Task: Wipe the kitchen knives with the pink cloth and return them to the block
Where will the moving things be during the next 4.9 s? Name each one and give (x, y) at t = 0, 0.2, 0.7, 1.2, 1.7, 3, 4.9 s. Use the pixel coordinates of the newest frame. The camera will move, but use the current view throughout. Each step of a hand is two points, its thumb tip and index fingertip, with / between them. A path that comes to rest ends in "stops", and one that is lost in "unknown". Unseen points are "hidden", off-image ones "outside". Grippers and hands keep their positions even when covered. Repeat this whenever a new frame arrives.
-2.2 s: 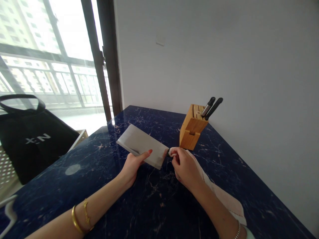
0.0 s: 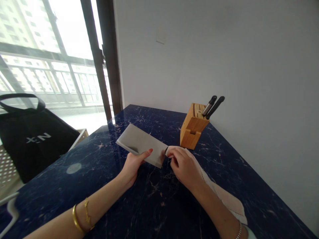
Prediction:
pink patterned cloth: (218, 191) (218, 191) (219, 191) (218, 191) (220, 191) (218, 190) (226, 193)

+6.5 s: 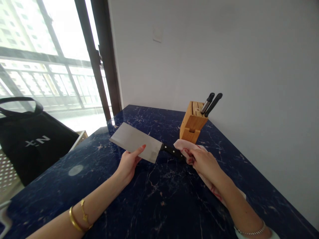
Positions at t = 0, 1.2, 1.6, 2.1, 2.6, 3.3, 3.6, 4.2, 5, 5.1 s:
pink patterned cloth: (212, 187) (218, 179) (218, 179) (217, 180) (218, 180) (217, 180) (221, 181) (220, 181) (232, 188) (229, 185)
right hand: (189, 158)/(189, 159) (176, 153)/(173, 149) (175, 155)/(169, 152) (176, 158)/(171, 157) (176, 157)/(172, 155) (175, 156)/(169, 153) (181, 158)/(176, 159) (181, 157)/(175, 156) (189, 161)/(185, 162) (188, 161)/(182, 162)

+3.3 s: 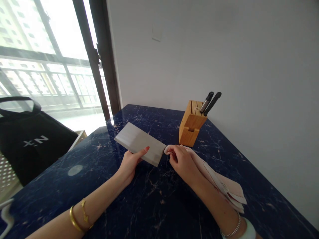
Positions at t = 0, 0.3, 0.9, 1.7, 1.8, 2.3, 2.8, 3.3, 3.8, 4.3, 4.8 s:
pink patterned cloth: (215, 178) (219, 179) (219, 179) (231, 186) (227, 183) (223, 180) stops
right hand: (174, 154)/(168, 152) (180, 157)/(175, 158) (180, 156)/(174, 155) (188, 159)/(184, 161) (187, 160)/(182, 161) (184, 160)/(178, 160) (179, 158)/(173, 157) (180, 158)/(175, 159) (181, 157)/(177, 159) (180, 159)/(176, 160) (180, 156)/(174, 156)

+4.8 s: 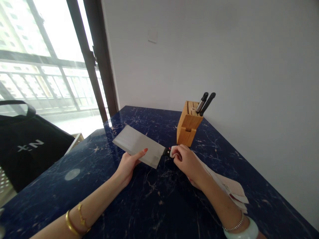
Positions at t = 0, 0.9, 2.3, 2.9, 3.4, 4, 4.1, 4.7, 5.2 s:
cleaver with black handle: (146, 148) (146, 147) (145, 149) (143, 145) (139, 142) (130, 141) (131, 140) (142, 133) (215, 76)
pink patterned cloth: (218, 180) (216, 178) (219, 180) (212, 191) (205, 180) stops
left hand: (147, 150)/(146, 145) (147, 149)/(145, 145) (146, 150)/(145, 147) (142, 147)/(141, 144) (136, 144)/(136, 140) (126, 138)/(125, 136) (125, 138)/(125, 136) (131, 139)/(138, 137) (155, 158)/(148, 173)
right hand: (178, 157)/(172, 157) (176, 151)/(170, 150) (176, 161)/(169, 163) (186, 171)/(181, 174) (170, 153)/(168, 148) (158, 165)/(160, 158) (159, 161)/(161, 157) (184, 138)/(179, 132) (280, 46)/(267, 54)

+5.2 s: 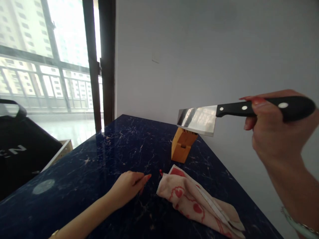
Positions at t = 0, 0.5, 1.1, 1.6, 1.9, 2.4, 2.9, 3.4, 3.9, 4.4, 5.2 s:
cleaver with black handle: (210, 118) (218, 111) (189, 116) stops
pink patterned cloth: (197, 200) (197, 200) (197, 200) (197, 200) (197, 200) (197, 200) (197, 200) (197, 200) (197, 200) (203, 202) (204, 203)
slim knife with silver and black handle: (196, 125) (196, 125) (196, 125) (196, 125) (195, 126) (210, 108) (229, 111) (167, 152) (143, 170) (143, 158) (159, 170)
left hand: (150, 175)/(141, 192) (150, 193)/(141, 202) (151, 190)/(141, 200) (150, 190)/(140, 201) (151, 191)/(141, 202) (151, 192)/(140, 202) (156, 189)/(146, 205) (138, 163)/(142, 160) (153, 173)/(160, 175) (147, 167)/(149, 169) (153, 177)/(151, 190)
right hand: (254, 100)/(246, 102) (267, 85)/(253, 84) (194, 95)/(199, 95) (187, 113)/(197, 115) (196, 122)/(197, 122) (212, 91)/(212, 94) (276, 108)/(268, 108) (189, 161)/(189, 162) (162, 185)/(163, 180) (163, 191)/(164, 189) (166, 171)/(164, 171)

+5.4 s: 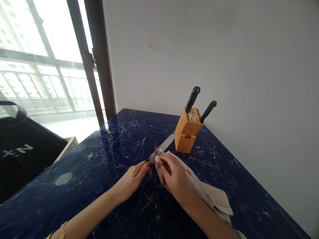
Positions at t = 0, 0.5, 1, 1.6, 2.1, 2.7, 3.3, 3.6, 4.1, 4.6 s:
slim knife with silver and black handle: (157, 153) (157, 158) (159, 161) (158, 162) (160, 158) (159, 162) (159, 163) (161, 160) (159, 165) (160, 162)
left hand: (151, 164)/(150, 175) (155, 171)/(151, 179) (157, 174)/(153, 181) (156, 176)/(155, 178) (156, 176)/(155, 180) stops
right hand: (164, 162)/(159, 158) (166, 168)/(160, 157) (173, 160)/(169, 149) (165, 166)/(162, 161) (164, 167)/(159, 163) (165, 164)/(160, 161) (166, 166)/(159, 161) (164, 167)/(158, 164) (167, 164)/(161, 162) (165, 167)/(158, 164)

